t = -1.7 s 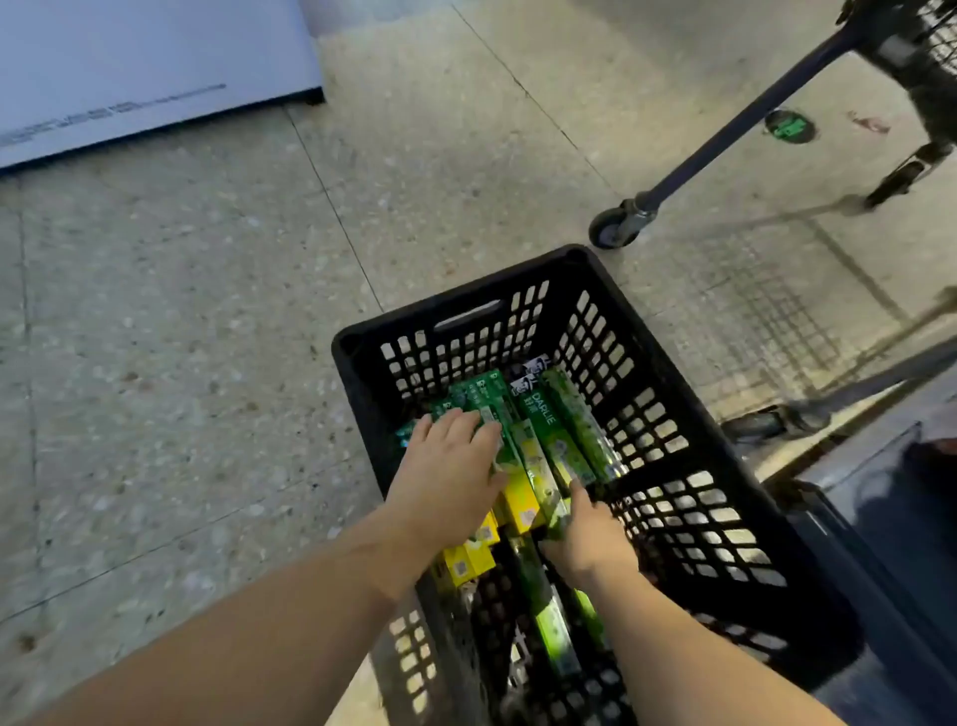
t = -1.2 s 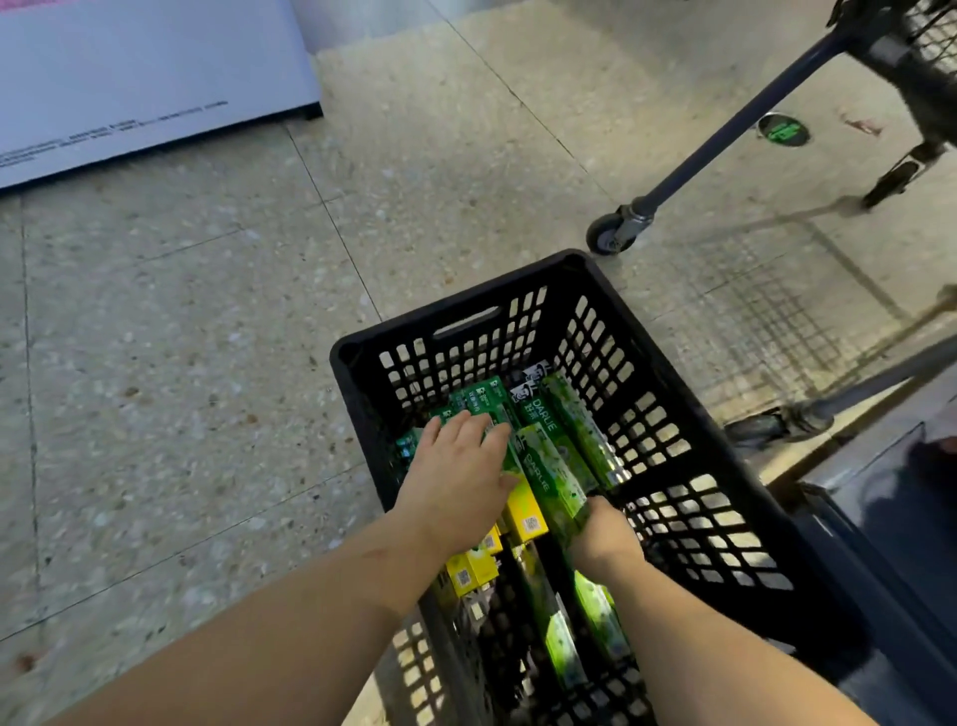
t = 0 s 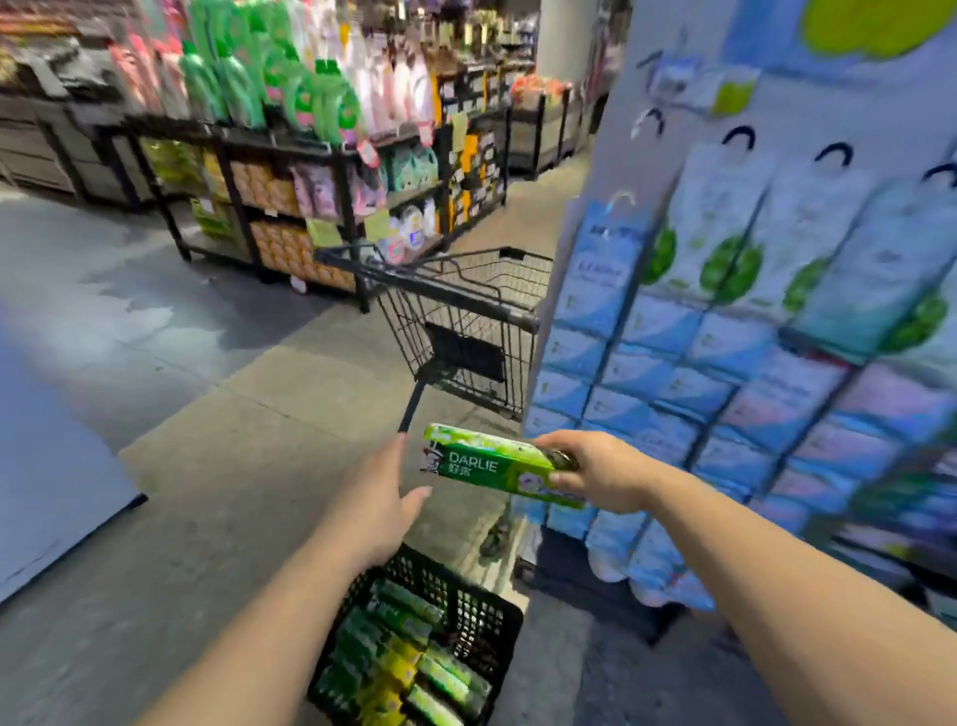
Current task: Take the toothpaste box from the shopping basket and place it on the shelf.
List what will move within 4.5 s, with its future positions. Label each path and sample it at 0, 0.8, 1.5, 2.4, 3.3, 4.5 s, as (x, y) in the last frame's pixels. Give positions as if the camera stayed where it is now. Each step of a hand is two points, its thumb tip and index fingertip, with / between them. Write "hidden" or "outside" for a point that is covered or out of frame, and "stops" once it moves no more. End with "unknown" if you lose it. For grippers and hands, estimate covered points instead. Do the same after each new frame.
green Darlie toothpaste box: (502, 466) outside outside outside outside outside
left hand: (430, 481)/(403, 428) outside outside outside outside outside

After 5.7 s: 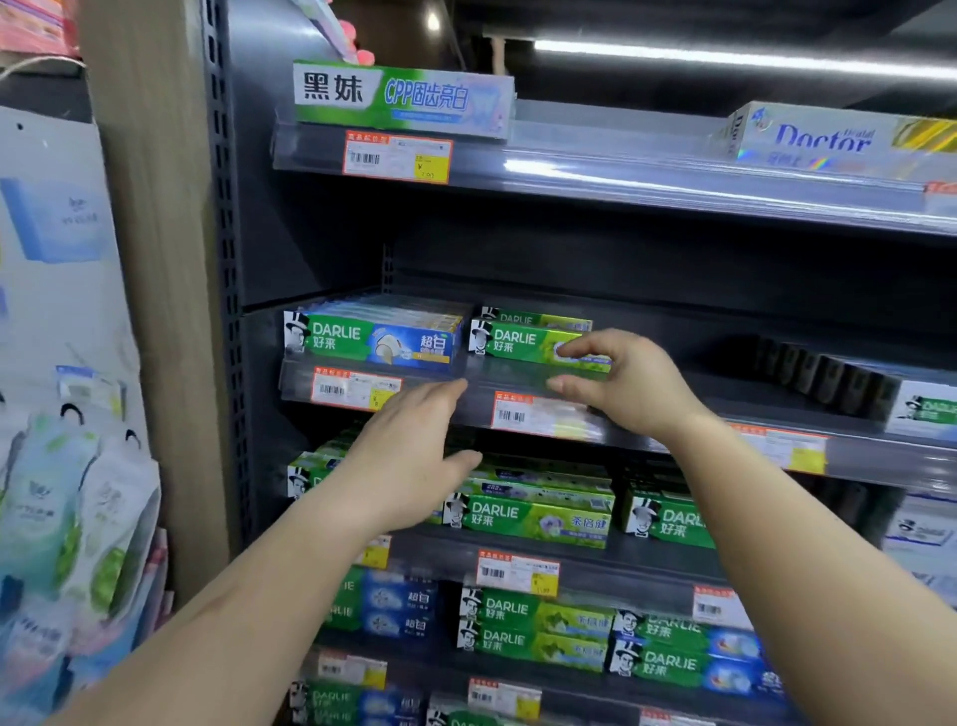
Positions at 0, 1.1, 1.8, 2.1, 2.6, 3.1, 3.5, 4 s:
right hand: (547, 384)/(556, 355) outside outside outside outside outside outside outside

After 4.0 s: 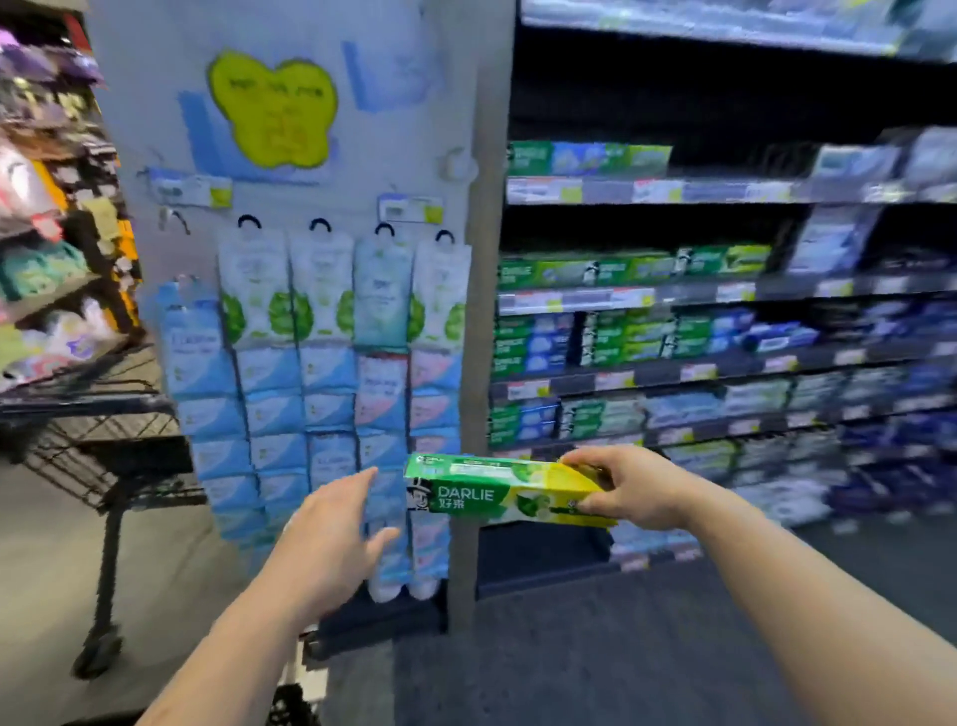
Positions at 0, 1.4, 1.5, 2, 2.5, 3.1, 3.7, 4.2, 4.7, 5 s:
green and yellow Darlie toothpaste box: (511, 489) (737, 241) (739, 230) (771, 157) (758, 133) (736, 159) (745, 154) (747, 154) (767, 153) (767, 153)
left hand: (402, 518)/(375, 454) (677, 262)/(648, 225) (687, 260)/(657, 224) (733, 245)/(698, 211) (748, 209)/(724, 173) (751, 205)/(733, 167) (762, 199)/(746, 161) (750, 197)/(731, 160) (743, 196)/(723, 158) (697, 235)/(668, 198)
right hand: (571, 500)/(553, 455) (801, 240)/(779, 227) (809, 232)/(785, 219) (833, 156)/(812, 139) (812, 124)/(796, 113) (776, 149)/(767, 134) (766, 148)/(749, 144) (764, 155)/(750, 143) (806, 175)/(775, 157) (737, 222)/(711, 200)

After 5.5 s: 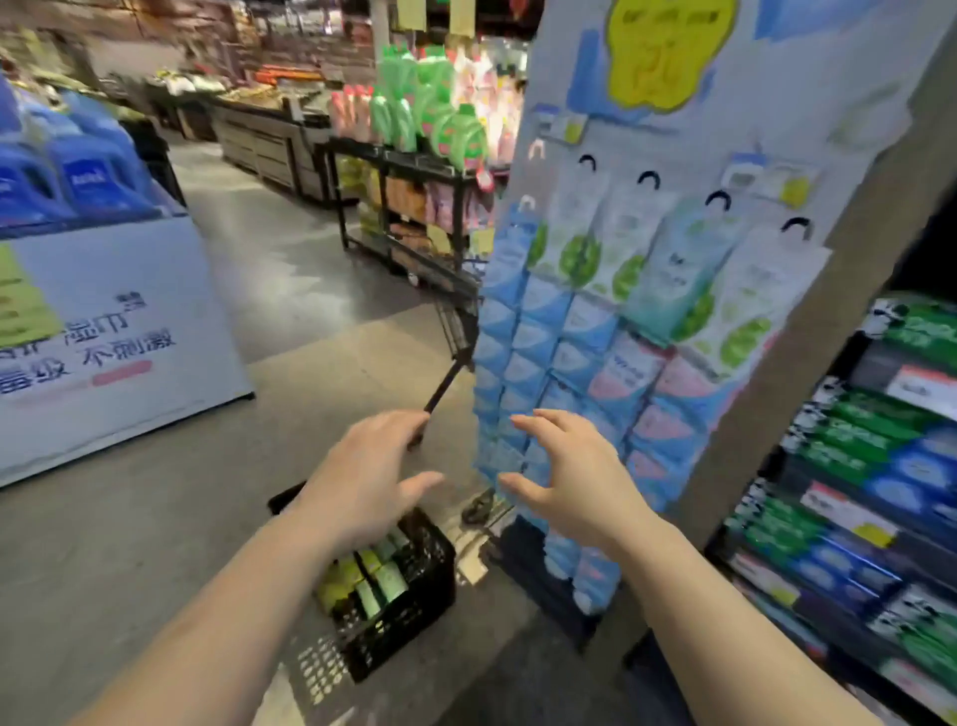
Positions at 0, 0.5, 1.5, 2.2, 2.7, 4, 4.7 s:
green Darlie toothpaste box: (366, 597) (366, 597) (366, 609) (369, 487) (434, 396) outside outside
left hand: (449, 470)/(435, 403) (291, 460)/(284, 424) (334, 540)/(332, 516) (319, 475)/(320, 447) (366, 375)/(388, 330) outside outside
right hand: (498, 470)/(508, 407) (342, 486)/(361, 454) (369, 620)/(375, 612) (366, 493)/(372, 487) (432, 400)/(447, 395) outside outside

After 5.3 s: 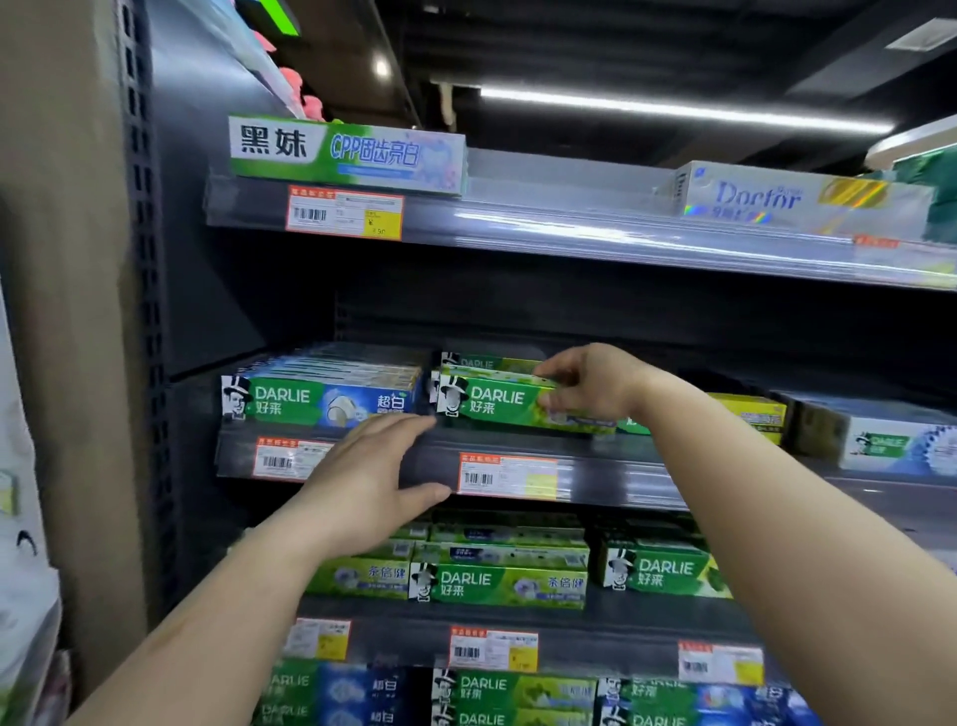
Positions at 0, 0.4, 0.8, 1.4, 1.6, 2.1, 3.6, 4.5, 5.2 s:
green Darlie toothpaste box: (523, 403) (510, 412) (505, 406) (505, 399) stops
left hand: (456, 479)/(439, 397) (454, 480)/(440, 398) (452, 486)/(440, 402) (451, 487)/(440, 401) (451, 482)/(439, 401) (206, 619)/(196, 528) outside outside outside
right hand: (536, 403)/(534, 374) (515, 410)/(516, 373) (483, 412)/(504, 381) (479, 400)/(502, 377) (480, 418)/(498, 377) (233, 588)/(261, 509) outside outside outside

